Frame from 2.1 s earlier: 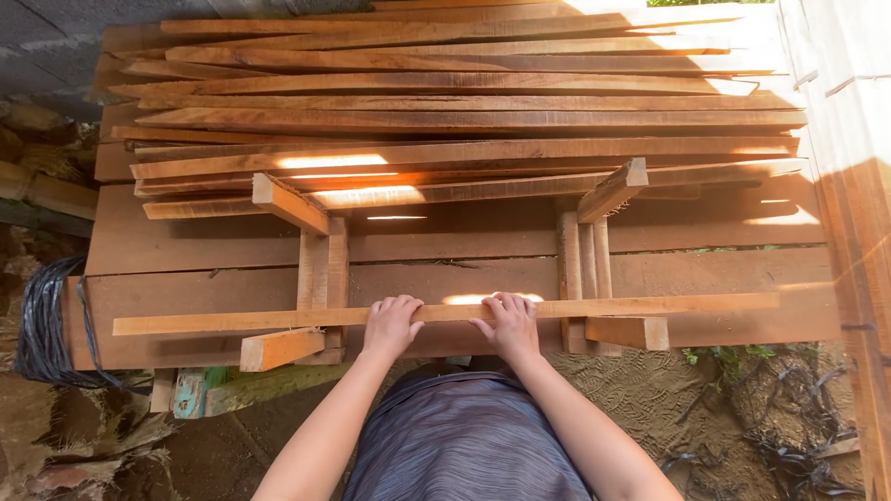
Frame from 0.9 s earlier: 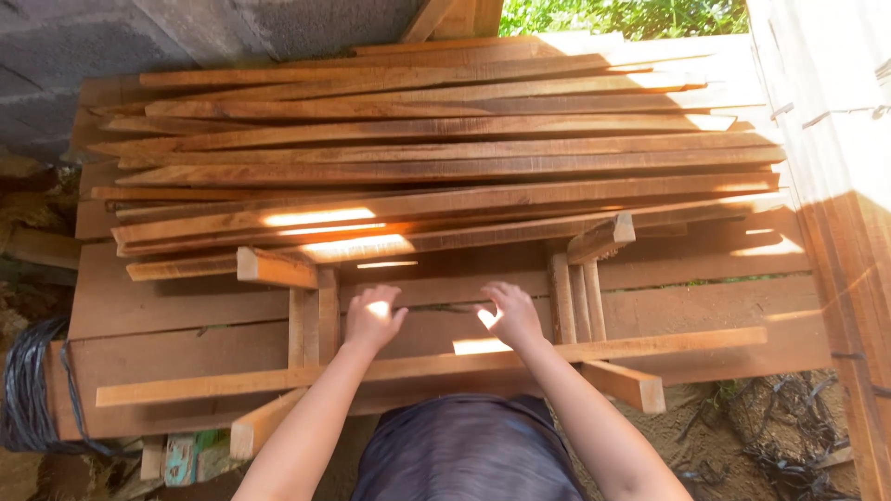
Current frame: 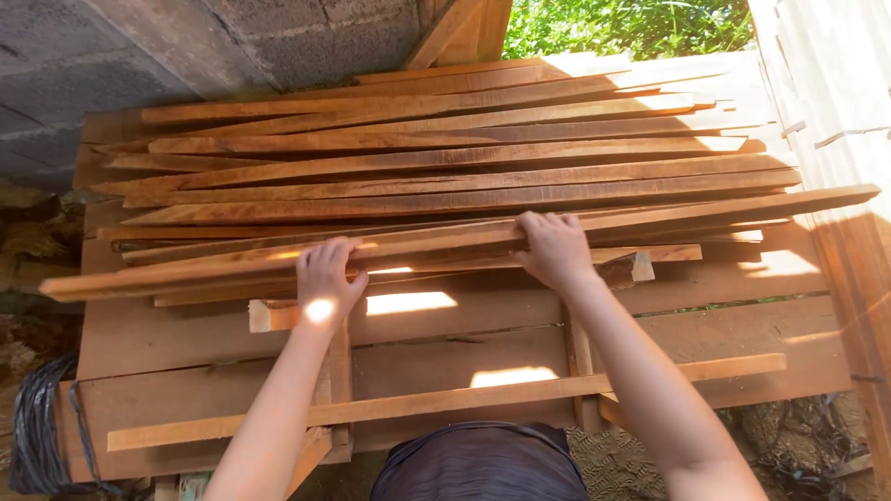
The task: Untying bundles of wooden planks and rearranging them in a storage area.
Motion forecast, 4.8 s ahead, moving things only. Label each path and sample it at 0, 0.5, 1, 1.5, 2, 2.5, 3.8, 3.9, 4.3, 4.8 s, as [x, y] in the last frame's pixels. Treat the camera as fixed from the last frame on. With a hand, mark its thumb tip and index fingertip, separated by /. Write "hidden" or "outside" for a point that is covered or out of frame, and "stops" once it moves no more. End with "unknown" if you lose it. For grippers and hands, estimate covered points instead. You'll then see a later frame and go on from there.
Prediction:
dark brown tapered wooden slat: [452, 238] [456, 323] [465, 352] [452, 389] [457, 387] [458, 389] [459, 384] [457, 384] [456, 379] [454, 390]
left hand: [364, 274]/[358, 243] [359, 365]/[360, 349] [392, 370]/[392, 346] [402, 413]/[388, 394] [435, 421]/[417, 385] [436, 423]/[419, 387] [439, 423]/[426, 388] [439, 421]/[427, 387] [439, 421]/[425, 388] [432, 419]/[426, 390]
right hand: [520, 257]/[521, 227] [515, 329]/[544, 320] [511, 371]/[510, 351] [488, 405]/[509, 396] [482, 408]/[513, 394] [478, 410]/[514, 397] [471, 410]/[499, 387] [471, 409]/[498, 387] [471, 408]/[500, 379] [490, 415]/[490, 390]

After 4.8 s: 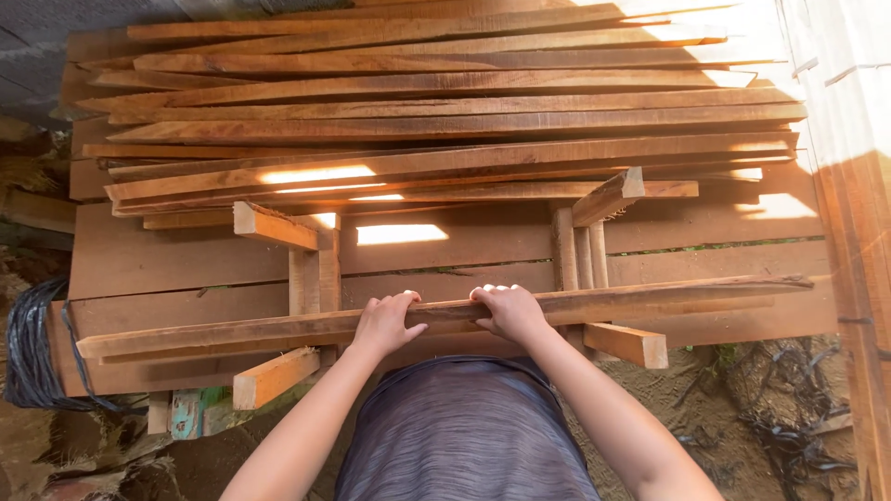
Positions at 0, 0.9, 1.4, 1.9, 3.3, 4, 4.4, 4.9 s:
dark brown tapered wooden slat: [445, 312] [446, 321] [437, 250] stops
orange wooden slat: [451, 159] [451, 159] [451, 159] [440, 150] [448, 306] [447, 298] [450, 302] [447, 314]
left hand: [421, 329]/[417, 302] [413, 334]/[417, 314] [413, 249]/[415, 232] [394, 173]/[391, 148] [415, 331]/[402, 302] [416, 331]/[404, 295] [407, 353]/[412, 296] [396, 328]/[405, 318]
right hand: [480, 326]/[480, 302] [486, 329]/[482, 308] [464, 245]/[464, 224] [490, 163]/[498, 133] [466, 311]/[490, 303] [459, 310]/[487, 304] [472, 335]/[479, 304] [495, 327]/[490, 312]

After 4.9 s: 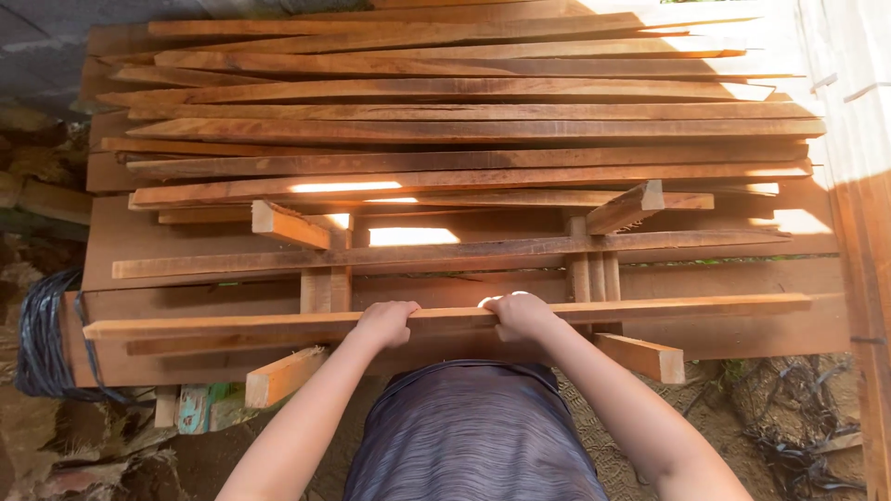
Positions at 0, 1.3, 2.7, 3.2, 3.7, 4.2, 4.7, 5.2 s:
pale yellow wooden slat: [452, 331] [450, 304] stops
pointed brown wooden slat: [471, 131] [471, 131] [471, 131] [471, 131] [471, 131] [453, 135] [459, 140] [455, 225]
left hand: [400, 330]/[409, 320] [425, 335]/[415, 298] [421, 334]/[412, 302] [424, 330]/[411, 305] [439, 279]/[422, 276] [403, 133]/[391, 96] [396, 144]/[397, 121] [387, 230]/[386, 205]
right hand: [499, 331]/[494, 317] [470, 312]/[485, 292] [464, 323]/[487, 310] [450, 331]/[477, 309] [450, 275]/[460, 261] [478, 129]/[487, 91] [486, 136]/[493, 106] [516, 221]/[511, 191]

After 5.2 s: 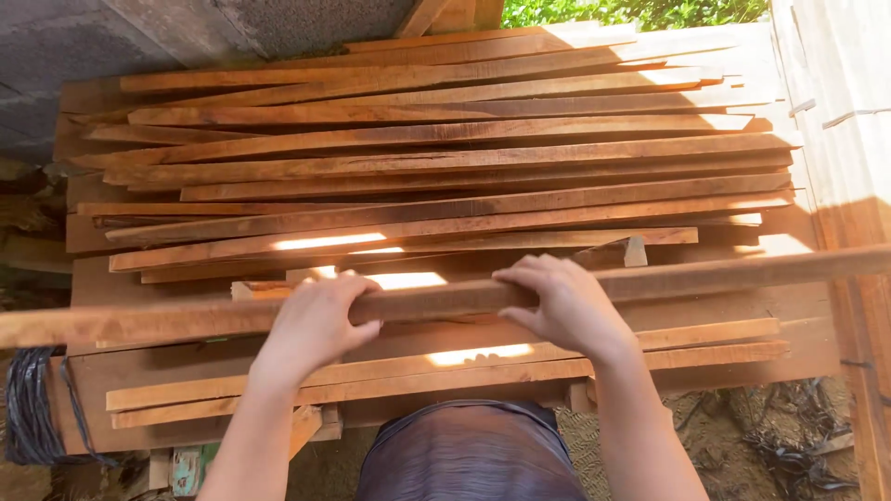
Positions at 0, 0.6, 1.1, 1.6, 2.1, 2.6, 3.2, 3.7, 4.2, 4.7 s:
pointed brown wooden slat: [445, 299] [444, 326] [452, 341] [461, 345] [457, 343] [449, 336] [447, 342] [446, 333] [443, 355] [448, 368]
left hand: [374, 328]/[373, 295] [401, 350]/[393, 329] [404, 359]/[394, 340] [380, 372]/[370, 350] [398, 368]/[379, 347] [422, 367]/[408, 327] [425, 373]/[406, 341] [408, 362]/[402, 337] [411, 378]/[409, 355] [424, 392]/[409, 365]
right hand: [507, 317]/[500, 281] [479, 348]/[479, 321] [483, 360]/[483, 337] [493, 360]/[500, 339] [488, 351]/[493, 342] [479, 349]/[488, 329] [467, 370]/[485, 334] [485, 347]/[490, 324] [480, 374]/[497, 345] [468, 378]/[492, 360]

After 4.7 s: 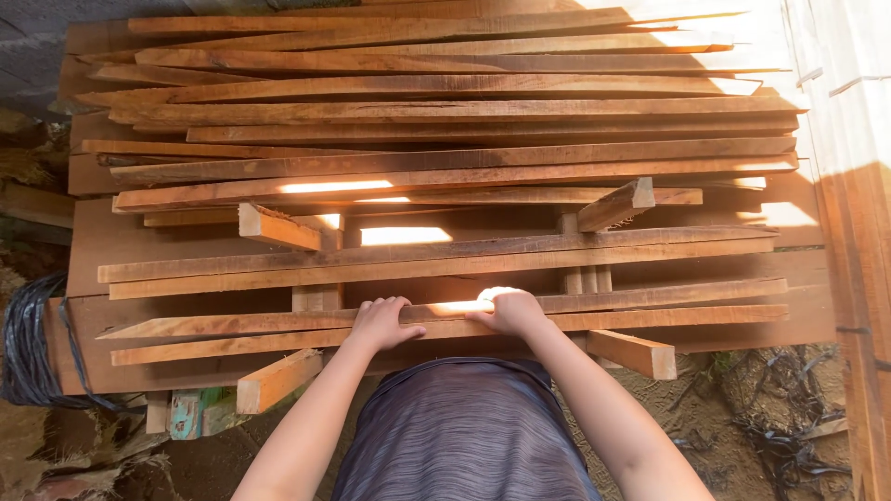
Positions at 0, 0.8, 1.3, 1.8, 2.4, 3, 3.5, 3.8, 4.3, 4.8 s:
pale yellow wooden slat: [445, 266] [445, 266] [445, 266] [445, 266] [444, 263] [447, 293] stops
left hand: [421, 331]/[407, 308] [421, 331]/[410, 300] [426, 336]/[409, 305] [426, 336]/[414, 296] [400, 286]/[402, 260] [429, 325]/[405, 283] [433, 313]/[408, 271] [432, 313]/[407, 282] [411, 342]/[409, 281] [423, 305]/[412, 286]
right hand: [465, 316]/[489, 305] [461, 314]/[484, 302] [454, 318]/[484, 307] [476, 299]/[474, 268] [476, 275]/[485, 255] [481, 302]/[491, 283] [483, 297]/[483, 275] [470, 309]/[480, 281] [477, 336]/[477, 279] [472, 312]/[475, 275]

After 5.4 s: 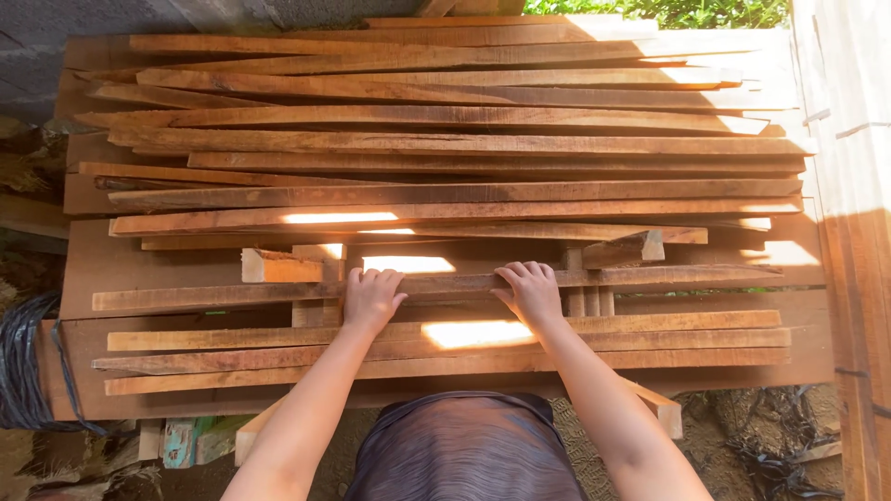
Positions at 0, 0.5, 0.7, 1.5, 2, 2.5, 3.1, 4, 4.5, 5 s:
grey-brown long wooden slat: [454, 192] [454, 192] [456, 190] [447, 322] [456, 356] [461, 357] [469, 351] [463, 362] [461, 364] [456, 367]
left hand: [403, 297]/[401, 277] [406, 195]/[394, 168] [398, 203]/[390, 179] [374, 337]/[384, 301] [395, 380]/[396, 356] [396, 380]/[398, 355] [397, 379]/[396, 357] [404, 380]/[404, 356] [409, 381]/[403, 359] [430, 363]/[415, 333]
right hand: [497, 294]/[497, 272] [498, 198]/[519, 161] [500, 201]/[512, 177] [518, 330]/[520, 302] [499, 380]/[498, 354] [502, 375]/[502, 356] [497, 377]/[508, 348] [497, 379]/[501, 357] [486, 381]/[496, 358] [479, 339]/[493, 315]

